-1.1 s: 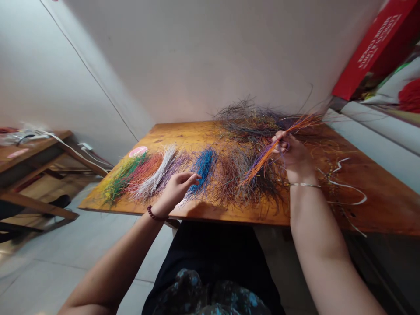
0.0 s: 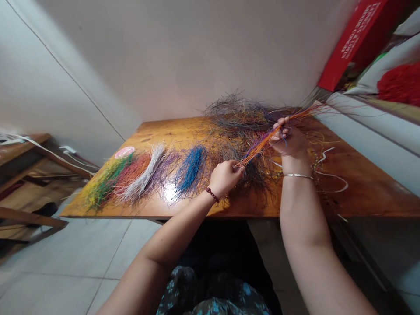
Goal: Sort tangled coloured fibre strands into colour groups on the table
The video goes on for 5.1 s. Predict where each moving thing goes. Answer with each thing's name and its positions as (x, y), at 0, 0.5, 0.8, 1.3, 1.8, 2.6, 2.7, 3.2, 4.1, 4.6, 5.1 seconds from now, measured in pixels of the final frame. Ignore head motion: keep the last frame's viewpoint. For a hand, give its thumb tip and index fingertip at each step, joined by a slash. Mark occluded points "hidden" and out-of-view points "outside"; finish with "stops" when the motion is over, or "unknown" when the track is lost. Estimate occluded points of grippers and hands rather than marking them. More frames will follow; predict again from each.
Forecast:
left hand: (244, 168)/(241, 173) (237, 160)/(232, 169) (233, 163)/(228, 171) (238, 161)/(231, 171) (228, 174)/(224, 176) (212, 176)/(212, 178) (205, 181)/(206, 183) (121, 172)/(120, 172) (189, 168)/(187, 171) (250, 161)/(245, 163) (250, 163)/(246, 164)
right hand: (279, 120)/(281, 125) (278, 116)/(277, 126) (276, 119)/(272, 128) (275, 118)/(273, 130) (275, 120)/(273, 127) (275, 119)/(272, 128) (275, 119)/(272, 129) (274, 121)/(271, 127) (273, 119)/(271, 126) (276, 117)/(273, 124) (278, 114)/(275, 122)

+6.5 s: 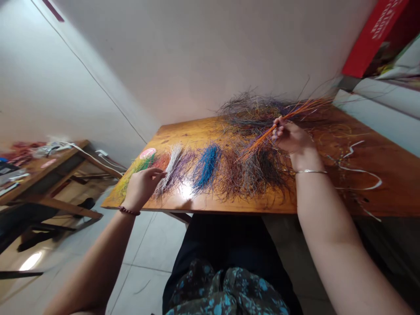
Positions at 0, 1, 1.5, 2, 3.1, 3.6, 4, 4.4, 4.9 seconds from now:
bundle of mostly orange fibre strands: (273, 129) (250, 140) (254, 136) (251, 138) (247, 143) (252, 140) (253, 139) (261, 133) (278, 126)
small bunch of purple fibre strands: hidden hidden hidden hidden hidden (241, 148) (241, 148) (243, 145) (217, 132)
left hand: (166, 173)/(164, 175) (241, 147)/(241, 153) (181, 150)/(181, 157) (212, 149)/(210, 154) (231, 156)/(230, 161) (228, 159)/(226, 163) (225, 162)/(223, 166) (220, 163)/(218, 166) (208, 154)/(209, 157)
right hand: (277, 117)/(276, 123) (245, 142)/(244, 144) (254, 133)/(254, 135) (249, 137)/(249, 140) (246, 137)/(248, 139) (252, 131)/(255, 136) (253, 130)/(256, 134) (262, 123)/(264, 127) (283, 114)/(279, 118)

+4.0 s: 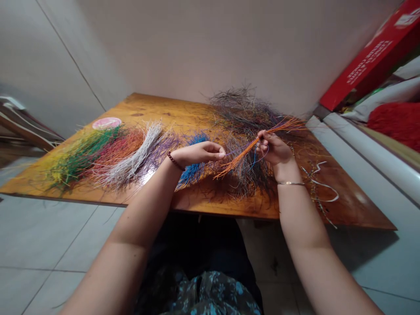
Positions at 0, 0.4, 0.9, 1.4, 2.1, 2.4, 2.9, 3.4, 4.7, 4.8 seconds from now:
bundle of mostly orange fibre strands: (257, 140) (265, 135) (282, 133) (279, 135) (270, 136) (270, 136) (277, 135) stops
small bunch of purple fibre strands: (245, 146) (248, 144) (229, 121) (204, 99) (167, 137) hidden hidden hidden hidden hidden
left hand: (227, 159)/(220, 162) (222, 159)/(215, 161) (213, 145)/(209, 149) (207, 126)/(204, 130) (179, 126)/(173, 134) (176, 134)/(171, 137) (236, 162)/(234, 161) (251, 209)/(258, 195) (162, 121)/(173, 127) (151, 121)/(165, 122)
right hand: (261, 130)/(261, 135) (271, 125)/(271, 130) (291, 122)/(286, 125) (288, 121)/(283, 125) (274, 123)/(275, 129) (275, 124)/(275, 129) (284, 122)/(276, 126) (282, 122)/(274, 126) (281, 125)/(285, 126) (280, 124)/(284, 126)

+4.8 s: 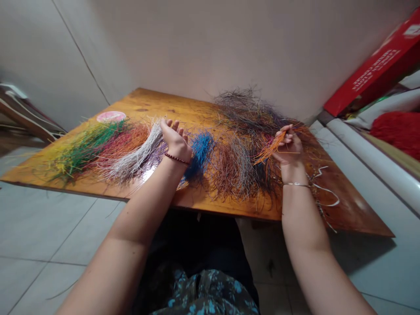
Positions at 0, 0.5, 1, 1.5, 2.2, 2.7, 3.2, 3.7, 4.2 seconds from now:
bundle of mostly orange fibre strands: (280, 138) (266, 141) (258, 150) (261, 152) (270, 149) (269, 149) (255, 151) (251, 153) (250, 153)
left hand: (158, 116)/(172, 118) (228, 128)/(229, 136) (236, 148)/(238, 144) (222, 132)/(222, 136) (213, 131)/(209, 138) (229, 159)/(219, 162) (248, 162)/(241, 169) (249, 162)/(244, 165) (248, 163)/(242, 165)
right hand: (286, 127)/(290, 129) (273, 130)/(271, 134) (262, 145)/(259, 148) (265, 146)/(262, 150) (277, 138)/(274, 143) (276, 138)/(272, 144) (258, 146)/(255, 150) (253, 148)/(250, 152) (253, 149)/(250, 152)

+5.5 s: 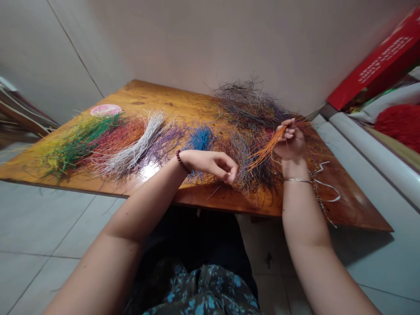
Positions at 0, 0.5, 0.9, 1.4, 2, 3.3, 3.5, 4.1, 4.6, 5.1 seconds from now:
bundle of mostly orange fibre strands: (279, 134) (278, 131) (275, 132) (274, 132) (272, 133) (262, 142) (262, 141) (271, 137) (286, 131) (279, 135)
left hand: (234, 185)/(230, 185) (204, 121)/(211, 133) (214, 114)/(213, 119) (196, 116)/(194, 116) (185, 118)/(186, 115) (252, 165)/(245, 167) (251, 164)/(244, 166) (248, 163)/(245, 162) (238, 138)/(233, 142) (209, 114)/(208, 118)
right hand: (291, 120)/(281, 126) (289, 119)/(283, 124) (286, 119)/(280, 126) (283, 119)/(283, 123) (279, 120)/(279, 124) (269, 129)/(265, 135) (268, 126)/(266, 134) (280, 120)/(279, 128) (300, 118)/(294, 123) (290, 120)/(288, 125)

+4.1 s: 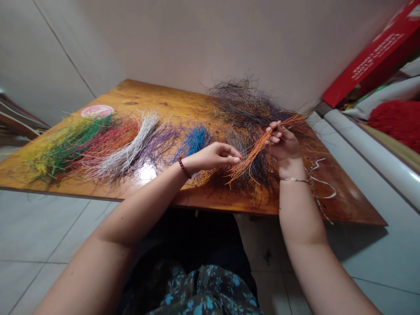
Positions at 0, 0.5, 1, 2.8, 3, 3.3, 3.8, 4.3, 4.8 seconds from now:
bundle of mostly orange fibre strands: (266, 136) (282, 129) (275, 133) (256, 139) (255, 139) (253, 140) (249, 140) (247, 137) (251, 135)
left hand: (244, 163)/(241, 161) (234, 137)/(229, 142) (203, 114)/(202, 117) (113, 109)/(96, 100) (133, 98)/(137, 90) (221, 132)/(224, 132) (242, 152)/(245, 150) (241, 155)/(246, 154) (239, 154)/(236, 157)
right hand: (275, 118)/(274, 126) (295, 116)/(290, 121) (285, 118)/(283, 123) (262, 128)/(262, 131) (261, 128)/(260, 132) (261, 127)/(260, 132) (256, 126)/(258, 132) (255, 124)/(257, 130) (261, 121)/(263, 127)

